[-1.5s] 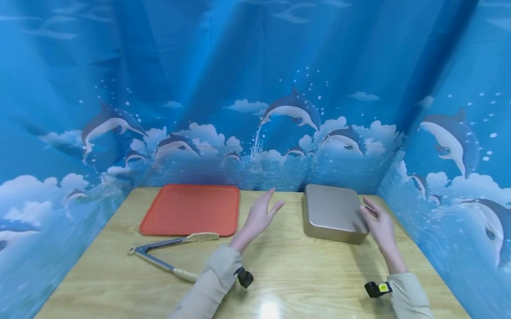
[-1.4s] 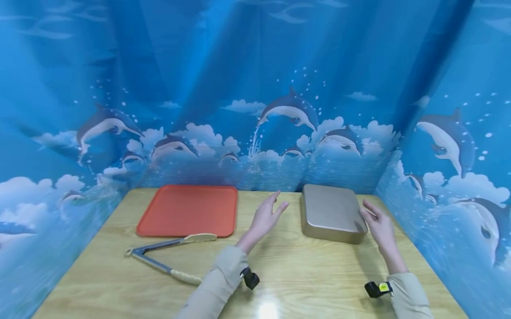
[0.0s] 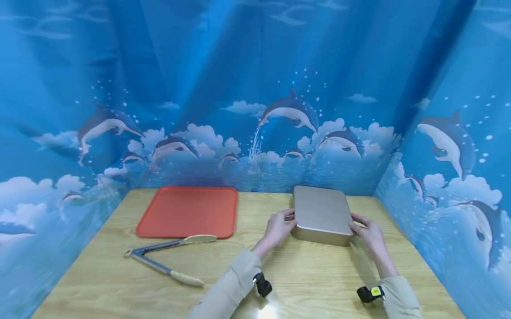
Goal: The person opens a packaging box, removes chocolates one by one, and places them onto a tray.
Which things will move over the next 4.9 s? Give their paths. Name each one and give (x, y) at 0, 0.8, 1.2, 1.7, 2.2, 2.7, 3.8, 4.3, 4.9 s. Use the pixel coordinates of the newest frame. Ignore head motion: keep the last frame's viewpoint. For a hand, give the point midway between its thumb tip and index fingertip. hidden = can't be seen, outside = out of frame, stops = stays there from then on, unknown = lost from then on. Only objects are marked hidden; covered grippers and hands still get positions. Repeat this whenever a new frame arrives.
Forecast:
square gold tin box with compartments: (321, 237) (303, 239) (290, 242) (276, 246) (266, 252) (260, 258) (259, 263) (257, 254) (257, 254)
square gold tin lid: (322, 209) (305, 210) (293, 212) (280, 214) (271, 218) (266, 224) (265, 227) (266, 227) (266, 223)
left hand: (295, 215) (278, 216) (264, 218) (251, 221) (241, 227) (236, 234) (233, 225) (234, 225) (232, 219)
right hand: (350, 219) (333, 219) (322, 220) (309, 222) (301, 226) (298, 231) (299, 222) (296, 223) (295, 218)

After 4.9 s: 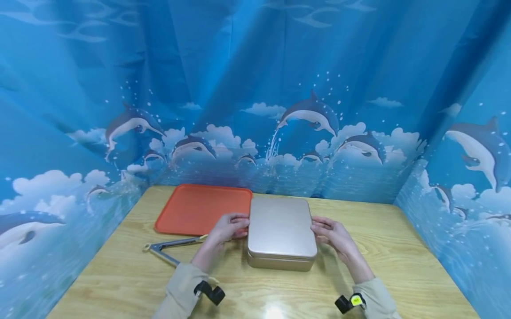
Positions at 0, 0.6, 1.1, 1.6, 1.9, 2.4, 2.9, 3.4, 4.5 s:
square gold tin lid: (281, 226) (281, 219) (281, 215) (281, 213) (282, 212) (285, 204) (284, 207) (283, 221) (344, 222)
left hand: (248, 220) (247, 209) (247, 207) (246, 206) (246, 202) (246, 204) (249, 207) (251, 213) (312, 223)
right hand: (311, 222) (313, 215) (314, 215) (313, 213) (316, 211) (320, 211) (318, 210) (315, 218) (373, 224)

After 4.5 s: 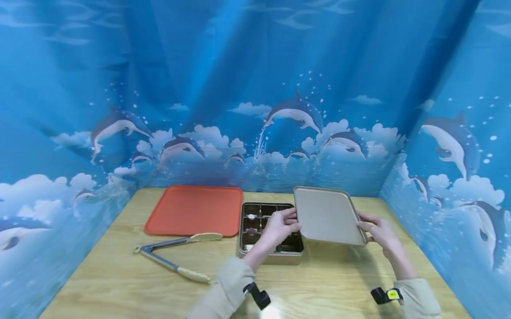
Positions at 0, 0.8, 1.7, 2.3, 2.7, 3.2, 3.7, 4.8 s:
square gold tin lid: (329, 215) (354, 241) (349, 246) stops
metal tongs with cream tips: (176, 252) (176, 252) (176, 252) (176, 252) (176, 252) (176, 252) (173, 252) (180, 235)
left hand: (299, 217) (333, 249) (331, 244) (293, 207) (250, 199) (203, 222) (182, 251) (192, 233)
right hand: (358, 217) (381, 241) (378, 245) (341, 214) (306, 213) (291, 228) stops

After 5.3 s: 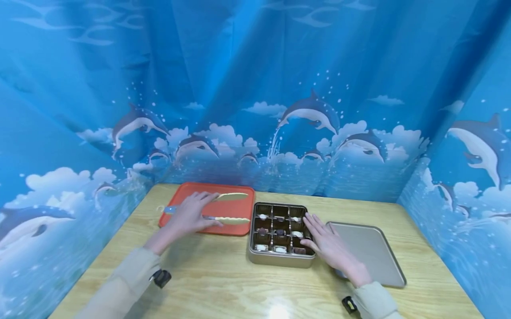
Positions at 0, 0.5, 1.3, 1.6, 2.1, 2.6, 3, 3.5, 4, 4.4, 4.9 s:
metal tongs with cream tips: (204, 209) (220, 194) (243, 183) (253, 184) (264, 187) (258, 187) (243, 183) (218, 184) (177, 177) (161, 177) (169, 174)
round white chocolate: (263, 216) (263, 216) (263, 216) (263, 216) (263, 216) (264, 216) (266, 210) (254, 202) (217, 190) (197, 188) (194, 190)
left hand: (221, 209) (235, 197) (255, 196) (260, 197) (266, 199) (264, 199) (254, 197) (236, 193) (196, 182) (179, 181) (180, 179)

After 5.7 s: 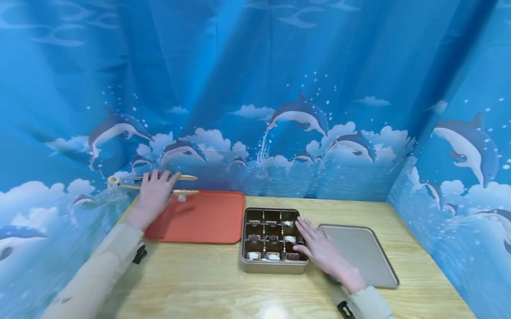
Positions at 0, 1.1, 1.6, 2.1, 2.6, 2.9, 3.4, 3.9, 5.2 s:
metal tongs with cream tips: (155, 183) (233, 182) (257, 187) (267, 191) (269, 192) stops
left hand: (176, 183) (251, 192) (267, 201) (272, 205) stops

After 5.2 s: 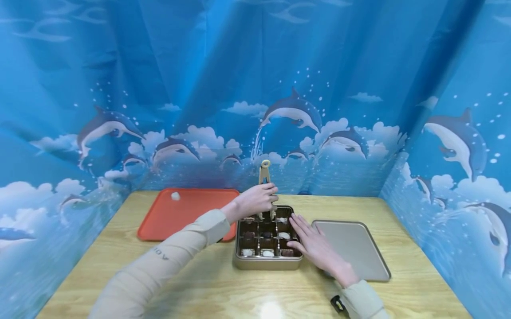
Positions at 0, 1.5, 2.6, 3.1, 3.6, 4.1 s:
metal tongs with cream tips: (266, 191) (177, 177) (166, 182) (177, 187) (209, 183) (254, 180)
round dark chocolate: (267, 218) (212, 196) (194, 197) stops
left hand: (267, 204) (194, 185) (180, 188) (197, 189) (231, 186) (268, 191)

